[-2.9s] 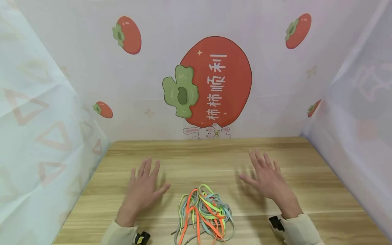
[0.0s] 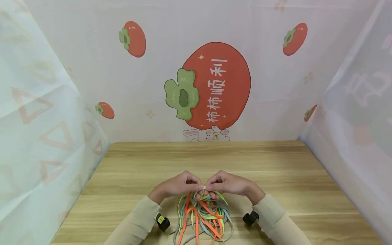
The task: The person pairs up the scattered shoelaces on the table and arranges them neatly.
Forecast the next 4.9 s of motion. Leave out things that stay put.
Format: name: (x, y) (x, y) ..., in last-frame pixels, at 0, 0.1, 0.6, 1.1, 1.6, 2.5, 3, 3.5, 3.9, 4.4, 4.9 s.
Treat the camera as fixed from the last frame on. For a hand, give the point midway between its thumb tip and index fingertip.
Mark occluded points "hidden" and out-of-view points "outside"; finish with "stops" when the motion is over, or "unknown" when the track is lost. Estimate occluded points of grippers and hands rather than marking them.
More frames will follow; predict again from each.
neon green shoelace: (204, 188) (204, 188) (202, 190) (204, 188) (207, 187) (216, 184) (217, 181) (215, 179) (214, 178) (211, 175) (210, 168)
left hand: (199, 193) (197, 193) (192, 195) (187, 193) (185, 193) (179, 190) (171, 187) (157, 186) (145, 184) (132, 177) (131, 171)
right hand: (204, 193) (204, 193) (207, 195) (215, 192) (225, 192) (250, 187) (262, 182) (274, 181) (278, 181) (283, 178) (282, 170)

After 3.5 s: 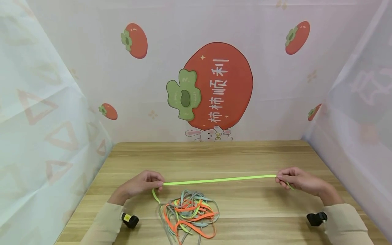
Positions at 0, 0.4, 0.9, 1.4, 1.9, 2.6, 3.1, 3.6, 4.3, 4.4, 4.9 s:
neon green shoelace: (217, 180) (216, 179) (213, 175) (212, 168) (211, 165) (210, 169) stops
left hand: (159, 186) (148, 184) (135, 177) (134, 171) (135, 168) (138, 170) (137, 171) (132, 176) (170, 192) (176, 197) (187, 212)
right hand: (277, 182) (282, 182) (287, 178) (286, 170) (281, 167) (276, 171) (279, 173) (271, 173) (227, 192) (220, 197) (193, 216)

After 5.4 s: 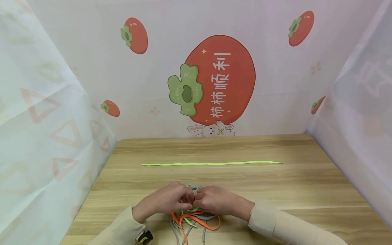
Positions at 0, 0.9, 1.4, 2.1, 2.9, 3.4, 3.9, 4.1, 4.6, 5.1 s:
neon green shoelace: (195, 207) (194, 200) (195, 196) (197, 191) (204, 187) (212, 186) (219, 183) (222, 182) (229, 180) (234, 178)
left hand: (190, 208) (194, 204) (192, 202) (186, 198) (185, 197) (187, 197) (187, 196) (187, 196) (186, 196) (183, 195)
right hand: (194, 209) (194, 203) (196, 200) (204, 193) (221, 185) (235, 182) (251, 178) (258, 176) (276, 172) (288, 170)

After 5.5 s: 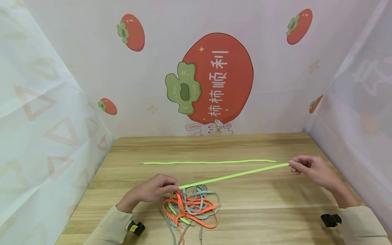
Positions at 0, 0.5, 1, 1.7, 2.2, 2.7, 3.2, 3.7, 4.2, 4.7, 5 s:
neon green shoelace: (233, 176) (235, 173) (236, 171) (231, 169) (222, 168) (215, 166) (211, 167) stops
left hand: (176, 193) (172, 192) (167, 191) (153, 184) (145, 176) (139, 170) (136, 170) (138, 169) (140, 168) (137, 169) (136, 169)
right hand: (289, 168) (297, 162) (306, 159) (306, 160) (296, 165) (286, 163) (277, 164) (277, 166) (278, 166) stops

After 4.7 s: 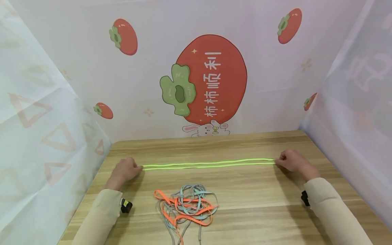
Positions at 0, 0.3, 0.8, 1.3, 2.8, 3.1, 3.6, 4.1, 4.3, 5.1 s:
gray shoelace: hidden hidden hidden hidden (200, 183) (201, 181) (200, 180) (203, 179) (203, 179) (209, 178)
left hand: (134, 172) (134, 172) (166, 179) (185, 196) (187, 185) (183, 185) (178, 183) (173, 183) (172, 183) (168, 185)
right hand: (278, 164) (277, 165) (249, 166) (212, 177) (207, 186) (212, 183) (217, 182) (226, 181) (230, 180) (248, 179)

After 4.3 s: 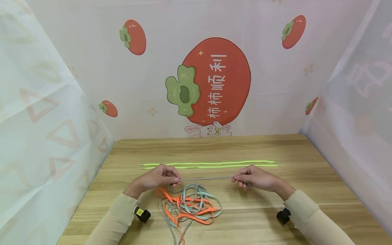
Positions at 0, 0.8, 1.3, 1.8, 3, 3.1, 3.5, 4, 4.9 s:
gray shoelace: (206, 178) (212, 178) (214, 176) (217, 175) (213, 173) (213, 173) (213, 176) (211, 173) (211, 171)
left hand: (175, 182) (170, 183) (167, 182) (160, 182) (136, 180) (134, 180) (126, 179) (117, 176) (112, 172)
right hand: (232, 180) (249, 179) (261, 177) (272, 175) (291, 170) (293, 170) (296, 169) (298, 166) (306, 169)

